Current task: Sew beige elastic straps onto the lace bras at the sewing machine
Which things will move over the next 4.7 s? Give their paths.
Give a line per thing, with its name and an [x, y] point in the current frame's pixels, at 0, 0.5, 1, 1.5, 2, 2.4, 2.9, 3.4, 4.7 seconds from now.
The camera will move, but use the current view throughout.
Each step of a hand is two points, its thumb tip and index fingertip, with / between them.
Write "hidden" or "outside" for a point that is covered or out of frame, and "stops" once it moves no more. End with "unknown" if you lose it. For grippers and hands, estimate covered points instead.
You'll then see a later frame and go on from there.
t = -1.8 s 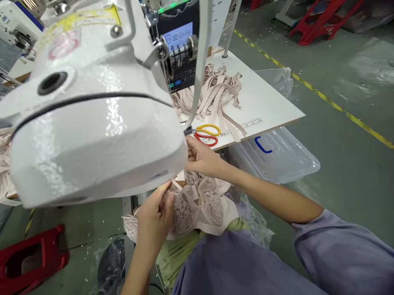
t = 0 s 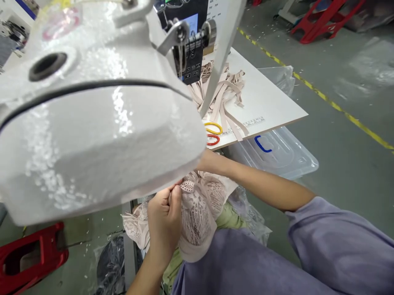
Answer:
beige lace bra: [200, 209] [196, 209] [196, 206] [200, 194] [199, 196] [196, 196] [203, 191] [204, 188] [191, 197]
left hand: [177, 188]/[180, 180] [176, 186]/[179, 179] [177, 184]/[180, 178] [175, 190]/[178, 183] [173, 192]/[175, 186] [172, 192]/[174, 185] [197, 197]/[185, 179] [193, 194]/[184, 175] [161, 187]/[157, 207]

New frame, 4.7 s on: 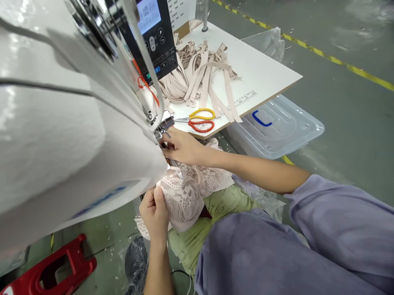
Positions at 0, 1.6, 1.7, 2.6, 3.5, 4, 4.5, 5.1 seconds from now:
beige lace bra: [188, 193] [200, 226] [199, 218] [211, 236] [237, 264] [220, 260] [209, 245] [207, 233]
beige elastic strap: hidden [245, 168] [248, 155] [208, 213] [204, 231] [198, 235] [190, 224] [196, 209]
left hand: [156, 189]/[156, 209] [168, 235]/[170, 233] [157, 223]/[156, 216] [194, 227]/[198, 225] [201, 242]/[206, 245] [188, 225]/[192, 221] [182, 221]/[187, 219] [188, 221]/[190, 220]
right hand: [161, 152]/[160, 149] [285, 105]/[298, 115] [279, 104]/[289, 117] [201, 222]/[199, 218] [215, 252]/[220, 254] [204, 239]/[210, 247] [197, 226]/[192, 230] [202, 211]/[196, 216]

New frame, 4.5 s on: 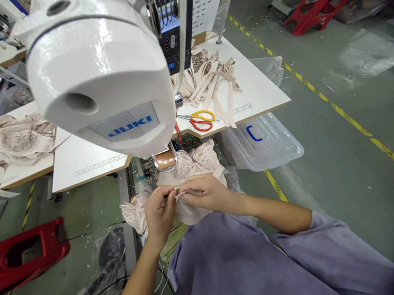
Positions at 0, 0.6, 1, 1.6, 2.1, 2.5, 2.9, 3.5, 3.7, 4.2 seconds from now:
beige lace bra: [192, 210] [192, 200] [192, 199] [190, 179] [184, 177] [177, 178] [181, 177] [191, 167] stops
beige elastic strap: [179, 193] [186, 182] [189, 182] [170, 158] hidden hidden hidden hidden hidden hidden
left hand: [172, 191]/[176, 191] [178, 190]/[180, 189] [179, 186]/[182, 184] [159, 174]/[165, 166] [155, 174]/[165, 161] [150, 171]/[163, 164] [160, 173]/[164, 160] [161, 168]/[165, 154] [161, 169]/[163, 155] [157, 170]/[159, 155]
right hand: [185, 194]/[180, 197] [190, 184]/[185, 188] [188, 186]/[184, 188] [170, 158]/[177, 163] [169, 156]/[174, 163] [171, 160]/[164, 159] [177, 162]/[169, 151] [171, 147]/[156, 142] stops

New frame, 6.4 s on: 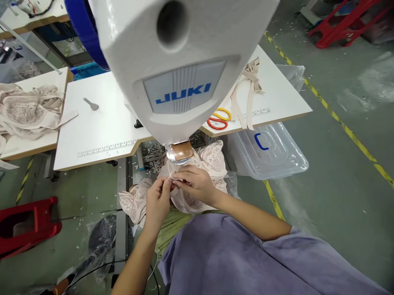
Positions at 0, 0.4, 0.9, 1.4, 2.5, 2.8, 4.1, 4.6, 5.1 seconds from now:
beige lace bra: [188, 199] [203, 190] [198, 194] [193, 195] [185, 190] [190, 187] [211, 173] [210, 157] [208, 158]
beige elastic strap: [175, 181] [176, 180] [173, 183] [174, 184] [176, 189] [176, 184] [196, 144] hidden hidden
red and yellow scissors: [217, 119] [217, 119] [215, 122] [213, 191] [195, 187] [204, 184] [224, 101] stops
left hand: [170, 178]/[175, 182] [170, 173]/[171, 182] [168, 174]/[173, 179] [167, 174]/[172, 175] [170, 174]/[173, 181] [167, 172]/[171, 180] [190, 158]/[190, 167] [179, 153]/[179, 148] [180, 153]/[180, 150]
right hand: [176, 181]/[170, 177] [210, 128]/[203, 126] [216, 120]/[214, 114] [218, 202]/[210, 186] [196, 194]/[192, 180] [206, 188]/[200, 178] [197, 140]/[200, 145] [185, 124]/[185, 123] [185, 124]/[185, 124]

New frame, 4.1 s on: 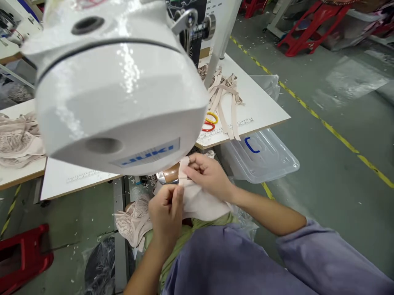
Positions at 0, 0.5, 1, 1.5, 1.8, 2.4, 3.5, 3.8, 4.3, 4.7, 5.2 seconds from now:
beige lace bra: [200, 201] [199, 181] [197, 183] [198, 177] [194, 180] [201, 180] [194, 217] [193, 218] [201, 232] [240, 231] [225, 225]
beige elastic strap: [183, 170] hidden hidden hidden hidden hidden [224, 218] [221, 219] hidden hidden hidden
left hand: [179, 186]/[181, 194] [169, 180]/[169, 173] [169, 180]/[169, 174] [165, 181]/[165, 171] [165, 183]/[166, 175] [174, 179]/[174, 173] [183, 219]/[184, 219] [184, 223]/[185, 220] unknown
right hand: [184, 168]/[187, 170] [172, 150]/[171, 148] [172, 150]/[172, 149] [172, 147]/[171, 147] [174, 149]/[174, 149] [180, 148]/[180, 148] [201, 243]/[202, 243] [203, 238]/[199, 241] [244, 223]/[241, 215] [231, 203]/[229, 201] [240, 89]/[238, 93]

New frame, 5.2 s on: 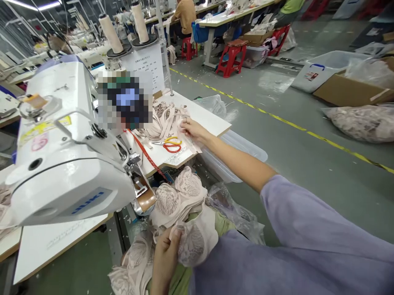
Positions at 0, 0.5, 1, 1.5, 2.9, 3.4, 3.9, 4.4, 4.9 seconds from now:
beige lace bra: [196, 238] [172, 262] [177, 268] [175, 246] [159, 223] [159, 225] [161, 222] [162, 215] [164, 212]
beige elastic strap: [187, 135] [164, 215] [165, 230] [165, 210] hidden hidden hidden hidden hidden
left hand: [179, 228]/[184, 240] [153, 236]/[159, 240] [161, 236]/[161, 255] [161, 235]/[159, 254] [144, 215]/[150, 207] [142, 211]/[145, 201] [142, 210]/[145, 201] [138, 215]/[142, 211] [142, 215]/[145, 208]
right hand: [179, 125]/[179, 128] [169, 214]/[162, 202] [166, 219]/[161, 233] [164, 226]/[165, 231] [138, 184]/[138, 185] unknown

